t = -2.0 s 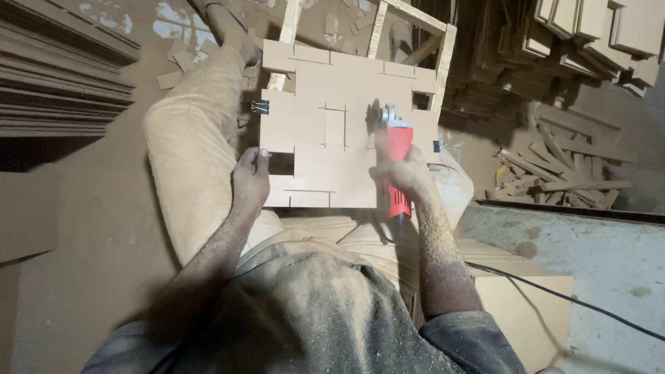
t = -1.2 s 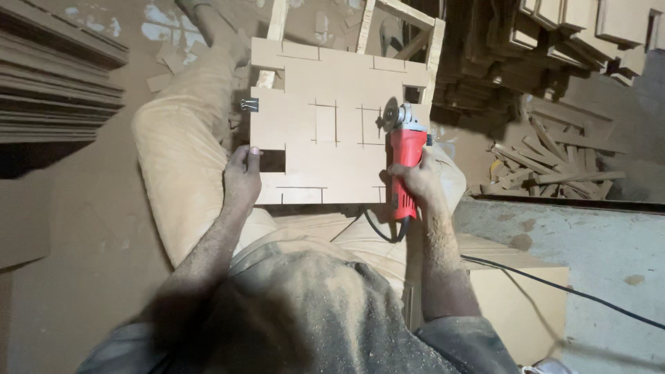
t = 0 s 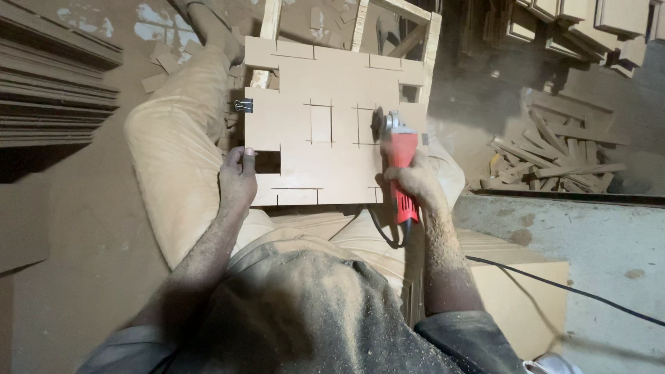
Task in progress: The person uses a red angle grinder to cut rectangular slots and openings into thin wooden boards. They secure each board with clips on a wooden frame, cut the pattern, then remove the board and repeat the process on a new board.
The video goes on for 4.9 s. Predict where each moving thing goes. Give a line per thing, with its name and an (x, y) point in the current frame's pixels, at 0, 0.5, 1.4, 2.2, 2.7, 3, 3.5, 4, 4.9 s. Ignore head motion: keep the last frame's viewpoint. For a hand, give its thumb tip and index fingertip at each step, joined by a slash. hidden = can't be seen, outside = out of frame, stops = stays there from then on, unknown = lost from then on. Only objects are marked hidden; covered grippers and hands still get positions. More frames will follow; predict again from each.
red angle grinder: (400, 162) (419, 184) (431, 199) (494, 334) (525, 329) (519, 331) (541, 337) stops
notched wooden board with rectangular openings: (334, 124) (335, 123) (335, 123) (340, 122) (321, 114) (315, 114) (294, 111) (302, 114) (306, 109)
black binder clip: (245, 105) (245, 105) (245, 105) (245, 105) (245, 105) (245, 105) (245, 105) (205, 80) (299, 202)
black binder clip: (425, 138) (425, 138) (425, 138) (425, 138) (425, 138) (425, 138) (425, 138) (389, 135) hidden
left hand: (251, 149)/(255, 152) (271, 163)/(245, 145) (343, 245)/(357, 213) (308, 191)/(304, 183) (239, 146)/(219, 133) (239, 142)/(226, 129) (206, 125)/(205, 125) (196, 64)/(203, 66) (307, 184)/(308, 194)
right hand: (390, 175)/(392, 154) (401, 194)/(411, 173) (380, 203)/(388, 183) (455, 322)/(462, 306) (481, 307)/(478, 307) (475, 312)/(473, 308) (403, 178)/(412, 167) (392, 120)/(381, 130) (405, 115)/(400, 123)

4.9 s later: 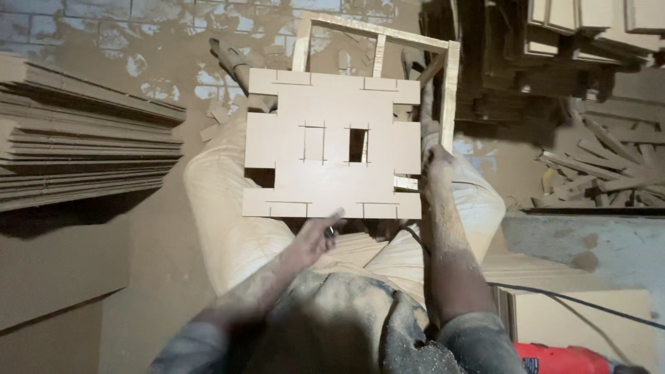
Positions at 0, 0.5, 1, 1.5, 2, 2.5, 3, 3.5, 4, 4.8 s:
notched wooden board with rectangular openings: (334, 143) (329, 141) (462, 82) outside hidden hidden hidden hidden hidden hidden
wooden board with edge slits: hidden hidden hidden hidden hidden outside outside outside outside (137, 346)
black binder clip: (330, 231) (310, 227) (305, 214) (304, 213) hidden hidden hidden hidden hidden hidden
left hand: (338, 213)/(340, 222) (318, 212)/(315, 206) (327, 218)/(323, 212) (322, 213)/(320, 210) (318, 193)/(322, 195) (113, 244)/(100, 245) outside outside outside (124, 341)/(113, 339)
right hand: (432, 140)/(427, 148) (409, 157)/(402, 153) (529, 187)/(521, 170) outside (444, 148)/(439, 153) (396, 137)/(395, 138) (381, 128)/(381, 129) (382, 139)/(381, 141) (402, 152)/(402, 154) (396, 172)/(399, 175)

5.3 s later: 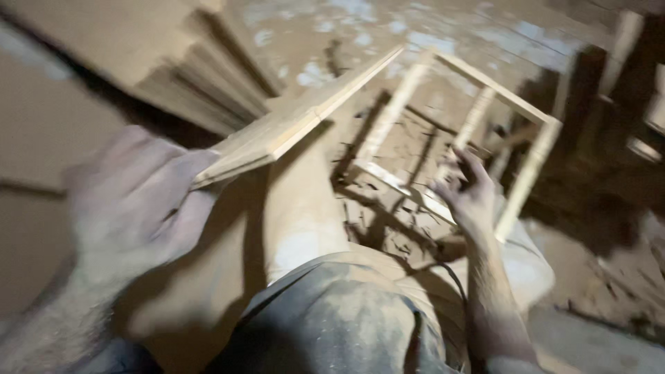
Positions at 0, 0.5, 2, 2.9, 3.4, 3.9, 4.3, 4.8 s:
wooden board with edge slits: (296, 119) (474, 127) (425, 156) stops
left hand: (207, 178)/(210, 156) (362, 70)/(366, 71) (372, 133)/(371, 113) (335, 175)/(328, 166) (418, 242)/(417, 238) (417, 235)/(409, 237) (419, 245)/(417, 245) (406, 230)/(420, 185)
right hand: (433, 187)/(455, 155) (560, 208)/(561, 206) (475, 203)/(491, 196) (465, 259)/(474, 255) (426, 226)/(409, 221) (415, 245)/(413, 238) (423, 251)/(418, 245) (502, 199)/(492, 204)

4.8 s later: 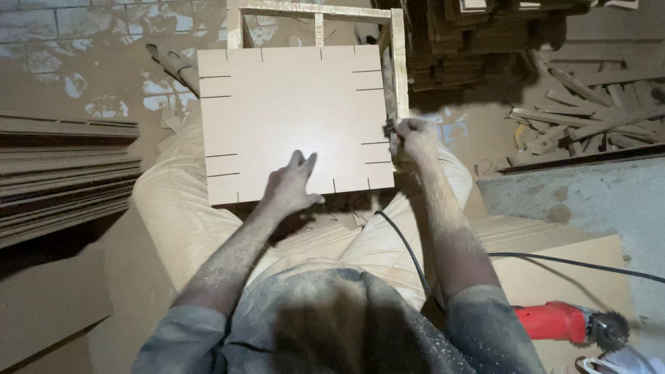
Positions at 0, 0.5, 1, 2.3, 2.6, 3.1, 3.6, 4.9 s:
black binder clip: hidden hidden hidden (208, 119) (198, 113) (301, 206) stops
black binder clip: (390, 129) (393, 123) (386, 123) (305, 29) stops
left hand: (324, 203)/(313, 153) (318, 200)/(310, 157) (319, 200)/(311, 157) (202, 115)/(201, 107) (190, 95)/(194, 98) (225, 110)/(152, 91) (322, 214)/(293, 202) (238, 155)/(232, 141)
right hand: (392, 119)/(388, 128) (397, 109)/(399, 121) (388, 113)/(392, 121) (275, 173)/(275, 140) (277, 177)/(277, 145) (276, 173)/(278, 103) (300, 93)/(304, 38) (354, 143)/(375, 129)

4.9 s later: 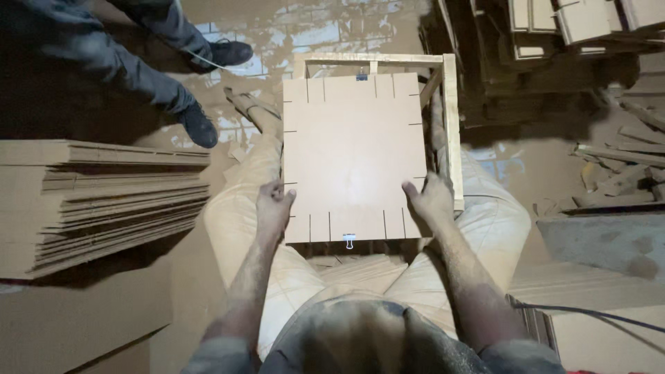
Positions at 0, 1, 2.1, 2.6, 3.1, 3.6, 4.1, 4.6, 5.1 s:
left hand: (294, 186)/(289, 173) (306, 123)/(299, 111) (311, 228)/(306, 217) (310, 233)/(298, 214) (304, 226)/(302, 218) (314, 236)/(302, 225) (316, 246)/(298, 219) (311, 226)/(288, 198) (312, 235)/(295, 212)
right hand: (403, 178)/(424, 166) (392, 126)/(411, 104) (422, 222)/(431, 198) (414, 208)/(424, 182) (415, 216)/(426, 185) (415, 220)/(427, 200) (412, 217)/(423, 198) (410, 216)/(419, 186) (412, 206)/(422, 183)

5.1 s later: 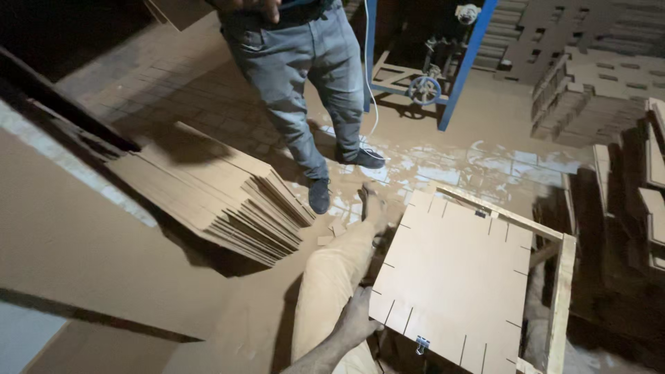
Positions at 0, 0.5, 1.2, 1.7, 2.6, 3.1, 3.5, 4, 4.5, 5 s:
red angle grinder: hidden hidden hidden (500, 332) (488, 346) (499, 349) (500, 353) (513, 345) (539, 287) (539, 285)
left hand: (382, 327)/(375, 297) (389, 337)/(377, 298) (441, 371)/(435, 349) outside/(479, 373) outside/(468, 360) outside outside outside/(493, 368) (443, 370)/(465, 320) (443, 372)/(465, 320)
right hand: (486, 361)/(502, 342) (489, 360)/(506, 346) (503, 351)/(504, 335) (492, 337)/(488, 319) (475, 348)/(476, 331) (484, 357)/(485, 338) (479, 355)/(485, 345) (493, 350)/(504, 336) (523, 293)/(532, 281) (524, 292)/(531, 282)

